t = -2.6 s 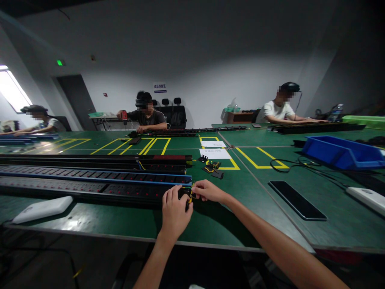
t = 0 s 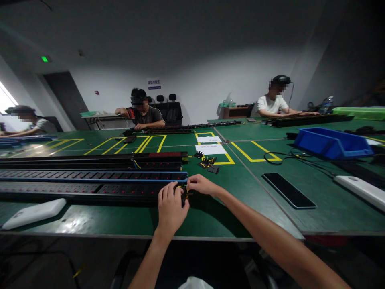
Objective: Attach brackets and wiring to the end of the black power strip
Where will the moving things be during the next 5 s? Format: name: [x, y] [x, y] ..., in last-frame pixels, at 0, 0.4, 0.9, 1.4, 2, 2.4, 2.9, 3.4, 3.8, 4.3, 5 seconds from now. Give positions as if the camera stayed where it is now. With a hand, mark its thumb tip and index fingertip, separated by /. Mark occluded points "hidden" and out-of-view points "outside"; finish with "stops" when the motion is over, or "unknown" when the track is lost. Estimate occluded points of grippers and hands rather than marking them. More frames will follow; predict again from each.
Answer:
left hand: [183, 199]/[183, 194] [184, 199]/[182, 190] [184, 195]/[177, 183] [182, 193]/[175, 184] [181, 194]/[176, 185] [182, 193]/[177, 184] [183, 194]/[181, 189] [186, 196]/[181, 189] [184, 197]/[179, 187] [183, 197]/[181, 194] [183, 198]/[181, 196]
right hand: [187, 188]/[190, 190] [187, 187]/[190, 189] [187, 186]/[189, 188] [184, 188]/[181, 185] [181, 187]/[180, 187] [189, 186]/[192, 187] [186, 189]/[191, 195] [184, 190]/[191, 195] [183, 188]/[181, 185] [182, 188]/[180, 187] [179, 187]/[180, 188]

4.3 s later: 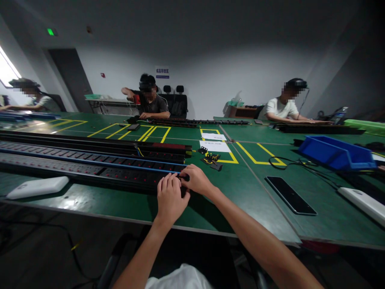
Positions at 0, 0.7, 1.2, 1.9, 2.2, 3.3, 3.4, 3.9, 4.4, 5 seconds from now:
right hand: [183, 180]/[181, 179] [180, 179]/[181, 180] [181, 178]/[180, 178] [181, 179]/[181, 179] [182, 179]/[181, 179] [182, 178]/[180, 178] [182, 178]/[180, 178] [189, 164]/[187, 169] [198, 159]/[197, 165] [193, 182]/[195, 185]

